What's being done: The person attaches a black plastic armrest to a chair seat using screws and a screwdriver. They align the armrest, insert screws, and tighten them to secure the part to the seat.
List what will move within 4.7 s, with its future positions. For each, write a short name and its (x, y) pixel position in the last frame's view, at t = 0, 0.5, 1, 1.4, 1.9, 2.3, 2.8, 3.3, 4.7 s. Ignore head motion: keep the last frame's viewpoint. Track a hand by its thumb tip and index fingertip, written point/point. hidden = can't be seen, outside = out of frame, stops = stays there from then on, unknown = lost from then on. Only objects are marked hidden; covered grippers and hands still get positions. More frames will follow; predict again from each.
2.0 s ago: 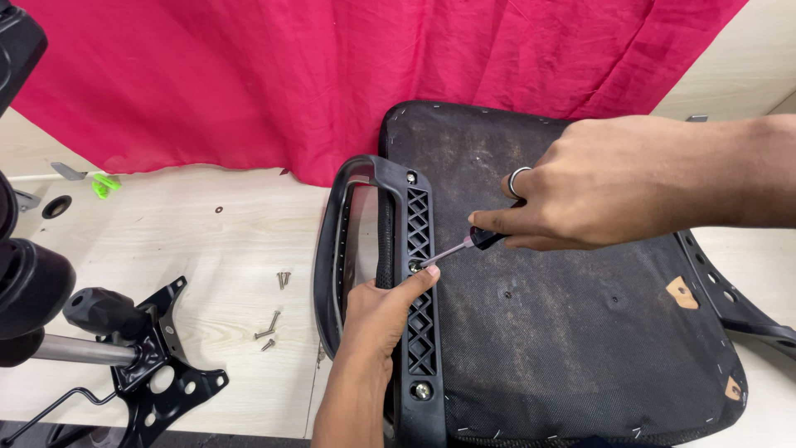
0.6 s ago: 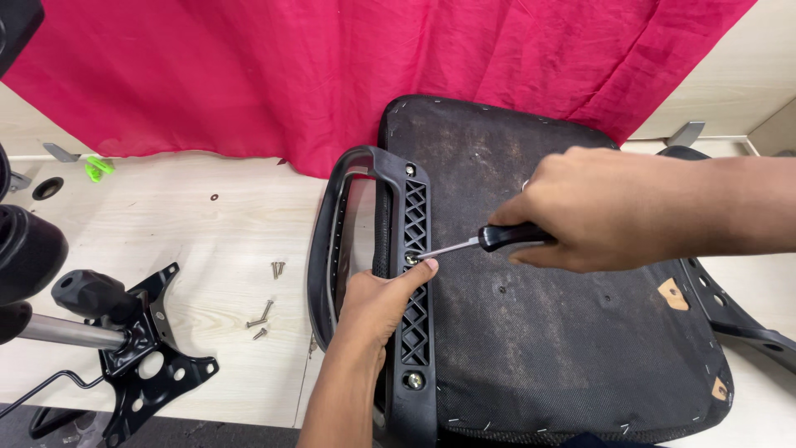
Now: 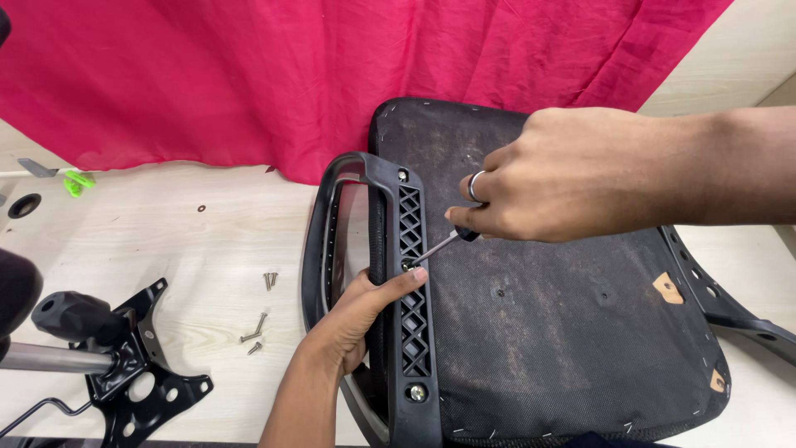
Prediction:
black-handled screwdriver: (468, 230) (464, 231) (469, 222) (479, 217) (472, 213) (471, 193) (476, 194) (476, 193) (480, 206)
right hand: (513, 202)/(462, 200) (497, 211)/(451, 203) (489, 232)/(470, 195) (481, 230)/(503, 215) (468, 203)/(472, 181) (503, 195)/(491, 166) (510, 183)/(500, 141) (499, 195)/(486, 143) (504, 221)/(491, 172)

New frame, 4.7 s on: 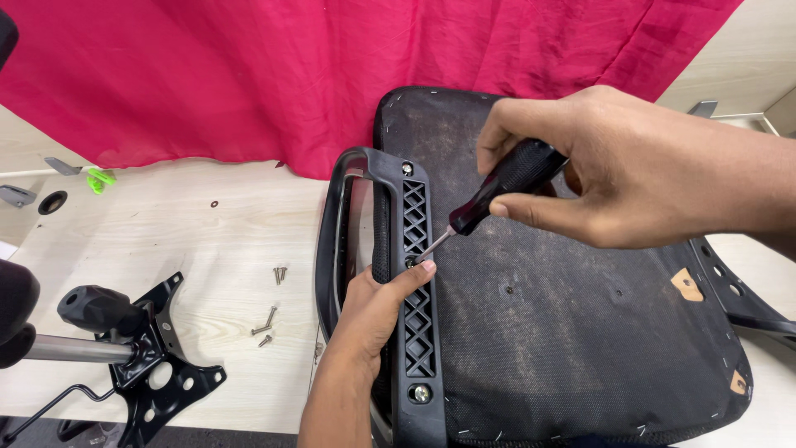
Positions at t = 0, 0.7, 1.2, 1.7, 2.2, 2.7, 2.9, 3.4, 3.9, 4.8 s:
black-handled screwdriver: (483, 203) (487, 202) (483, 216) (479, 217) (472, 236) (482, 225) (488, 216) (494, 201) (487, 213) (478, 182)
left hand: (430, 266)/(425, 273) (429, 267)/(424, 272) (428, 262)/(421, 273) (428, 266)/(423, 271) (428, 267)/(423, 272) (430, 268)/(421, 272) (429, 268)/(422, 274) (427, 277)/(426, 291) (425, 274)/(421, 288) (435, 274)/(417, 291)
right hand: (508, 218)/(494, 167) (507, 229)/(480, 198) (493, 240)/(484, 219) (496, 242)/(487, 213) (521, 213)/(469, 205) (479, 241)/(504, 233) (492, 235)/(529, 229) (509, 216)/(511, 191) (510, 199)/(532, 190) (510, 176)/(510, 140)

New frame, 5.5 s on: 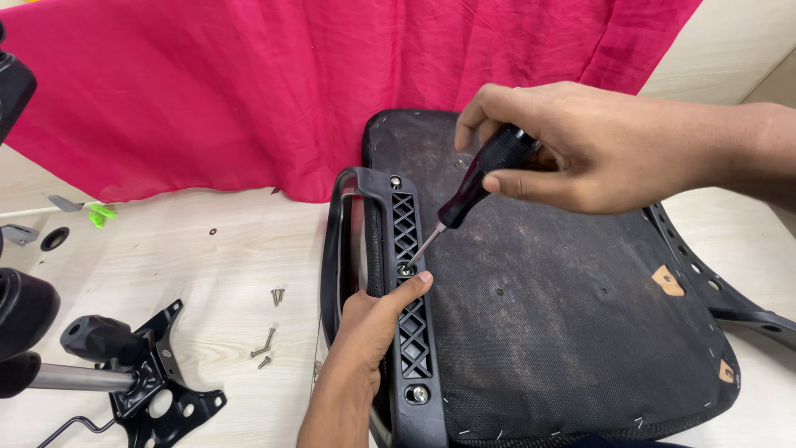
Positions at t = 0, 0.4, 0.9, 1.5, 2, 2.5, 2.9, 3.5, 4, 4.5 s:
black-handled screwdriver: (470, 192) (474, 199) (468, 200) (468, 197) (459, 191) (455, 192) (459, 196) (477, 204) (478, 207) (484, 210)
left hand: (426, 280)/(412, 300) (427, 276)/(415, 300) (429, 276)/(411, 292) (428, 276)/(407, 289) (426, 275)/(409, 283) (427, 275)/(405, 286) (428, 280)/(405, 286) (422, 280)/(407, 291) (373, 237)/(404, 262) (409, 241)/(409, 270)
right hand: (489, 192)/(464, 142) (501, 206)/(491, 173) (485, 215)/(490, 183) (482, 193)/(476, 156) (462, 186)/(453, 134) (455, 187)/(438, 143) (472, 191)/(464, 162) (501, 220)/(482, 191) (498, 227)/(486, 196) (497, 231)/(492, 199)

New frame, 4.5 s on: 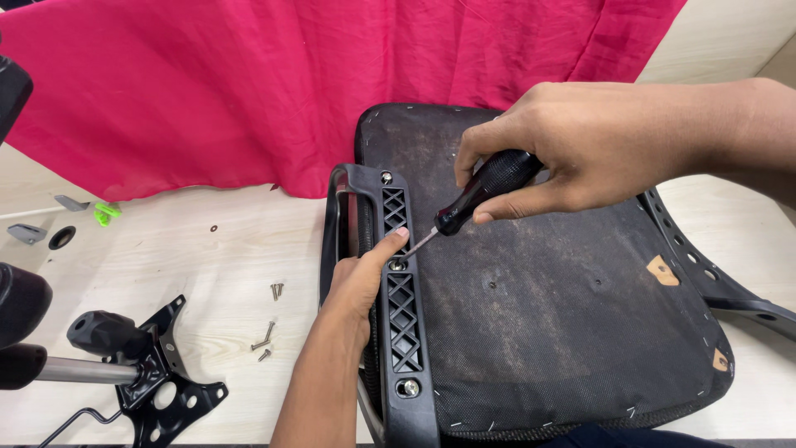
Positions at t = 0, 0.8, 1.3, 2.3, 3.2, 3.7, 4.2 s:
black-handled screwdriver: (470, 203) (453, 205) (441, 201) (463, 211) (460, 222) (469, 215) (454, 236)
right hand: (482, 224)/(478, 192) (460, 200)/(485, 174) (436, 193)/(438, 151) (483, 241)/(463, 193) (465, 244)/(465, 218) (500, 235)/(481, 201) (480, 256)/(441, 215)

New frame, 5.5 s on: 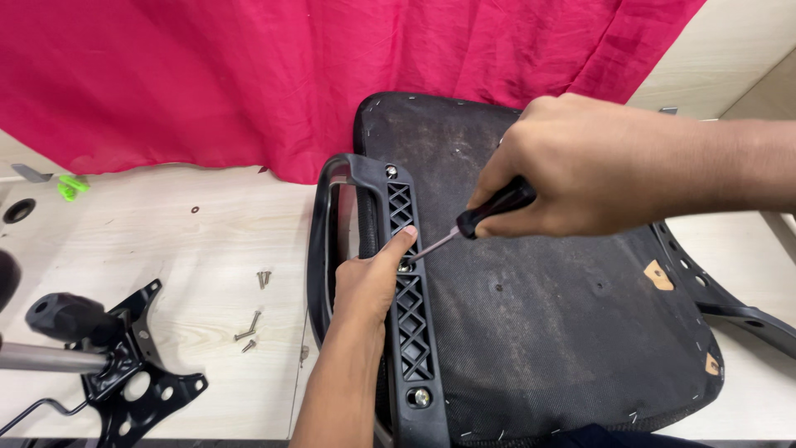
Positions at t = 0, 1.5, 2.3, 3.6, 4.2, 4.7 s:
black-handled screwdriver: (480, 215) (473, 134) (465, 134) (462, 137) (467, 162) (467, 156)
left hand: (411, 233)/(400, 260) (405, 189)/(383, 167) stops
right hand: (493, 227)/(496, 210) (483, 141)/(482, 124) (476, 139)/(481, 123) (481, 151)/(473, 124) (470, 183)/(471, 152) (471, 172)/(470, 143)

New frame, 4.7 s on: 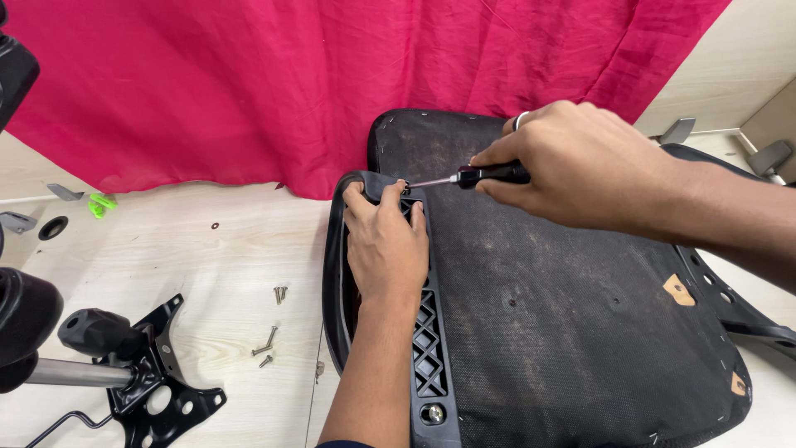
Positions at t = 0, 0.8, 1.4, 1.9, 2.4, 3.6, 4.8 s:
black-handled screwdriver: (478, 175) (473, 165) (472, 158) (470, 157) (468, 138) (440, 99) (445, 102)
right hand: (482, 191)/(480, 163) (477, 178)/(473, 151) (486, 162)/(487, 148) (485, 159)/(490, 146) (490, 141)/(477, 117) (445, 66)/outside (447, 72)/(448, 8)

